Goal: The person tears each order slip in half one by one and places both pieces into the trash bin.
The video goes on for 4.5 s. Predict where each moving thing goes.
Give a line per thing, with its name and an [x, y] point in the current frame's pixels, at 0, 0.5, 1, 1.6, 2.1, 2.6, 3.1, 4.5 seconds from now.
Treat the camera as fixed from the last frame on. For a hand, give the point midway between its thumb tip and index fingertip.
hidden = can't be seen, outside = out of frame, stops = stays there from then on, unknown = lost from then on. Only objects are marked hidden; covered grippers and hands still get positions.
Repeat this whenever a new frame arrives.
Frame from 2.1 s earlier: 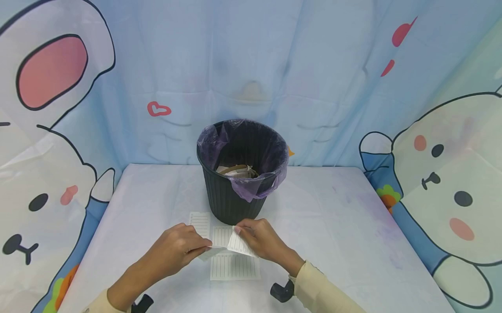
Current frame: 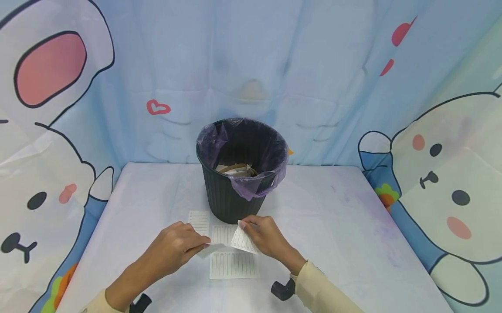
white lined order slip: [237, 242] [246, 237] [252, 192] [254, 158] hidden hidden hidden hidden
white lined order slip: [198, 223] [198, 223] [198, 223] [198, 223] [198, 223] [198, 223] [198, 223] [211, 246]
left hand: [223, 242] [219, 216] [218, 168] [231, 150] [233, 155] [220, 183] [215, 210] [199, 221]
right hand: [254, 223] [258, 221] [267, 178] [270, 146] [278, 145] [306, 159] [315, 191] [291, 215]

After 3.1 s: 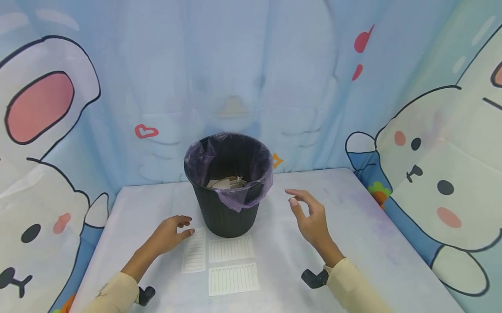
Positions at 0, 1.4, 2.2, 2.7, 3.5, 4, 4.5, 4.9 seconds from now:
white lined order slip: [195, 250] [190, 255] [198, 250] [198, 249] [206, 268] stops
left hand: [208, 223] [194, 235] [200, 236] [198, 230] [221, 264] [224, 266] [223, 262] [223, 260]
right hand: [301, 195] [282, 220] [231, 234] [232, 241] [232, 259] [235, 259] [235, 254] [235, 255]

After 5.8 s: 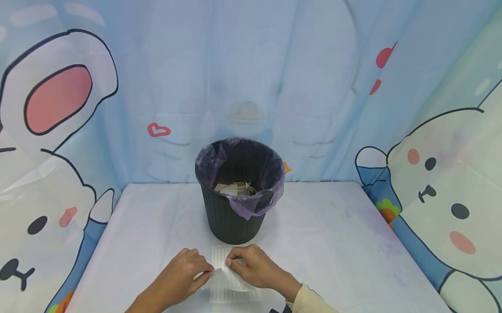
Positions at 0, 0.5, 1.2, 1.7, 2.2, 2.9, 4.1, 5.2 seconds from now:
white lined order slip: [222, 280] [223, 280] [224, 279] [225, 277] [226, 275] [227, 273] [227, 271] [228, 267]
right hand: [242, 262] [243, 260] [243, 260] [244, 257] [244, 255] [244, 253] stops

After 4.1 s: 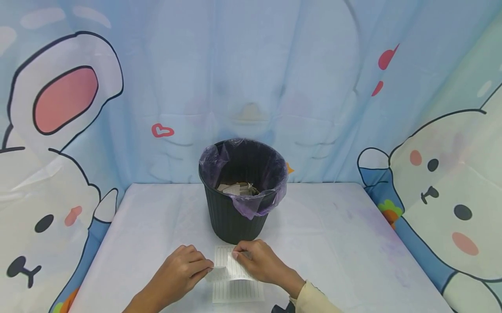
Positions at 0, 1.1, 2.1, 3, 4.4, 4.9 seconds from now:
white lined order slip: [230, 270] [231, 266] [233, 265] [235, 264] stops
right hand: [248, 253] [249, 250] [251, 250] [253, 249] [256, 247] [257, 247]

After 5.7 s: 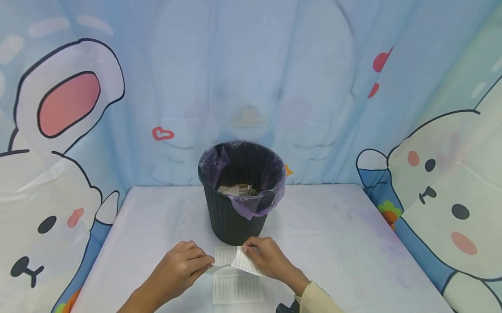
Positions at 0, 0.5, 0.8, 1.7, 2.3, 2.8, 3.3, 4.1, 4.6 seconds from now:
white lined order slip: [238, 262] [244, 265] [244, 263] [251, 170] [224, 180] hidden hidden hidden hidden
left hand: [227, 261] [226, 259] [227, 251] [226, 174] [232, 175] [232, 177] [219, 209] [213, 248] [212, 253]
right hand: [257, 247] [258, 246] [257, 246] [270, 158] [268, 168] [283, 170] [296, 205] [262, 280] [263, 278]

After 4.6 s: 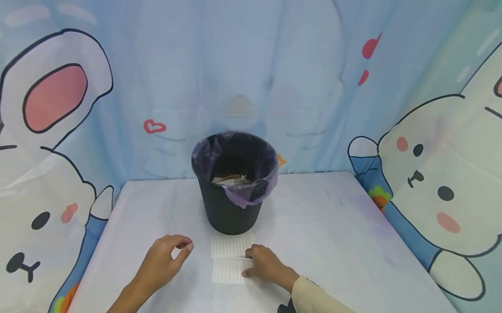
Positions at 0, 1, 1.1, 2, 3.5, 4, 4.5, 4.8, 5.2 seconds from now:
white lined order slip: [234, 270] [217, 250] [215, 248] [212, 257] [217, 259] stops
left hand: [208, 242] [225, 240] [225, 240] [224, 247] stops
right hand: [259, 265] [239, 248] [237, 248] [233, 245] [232, 242] stops

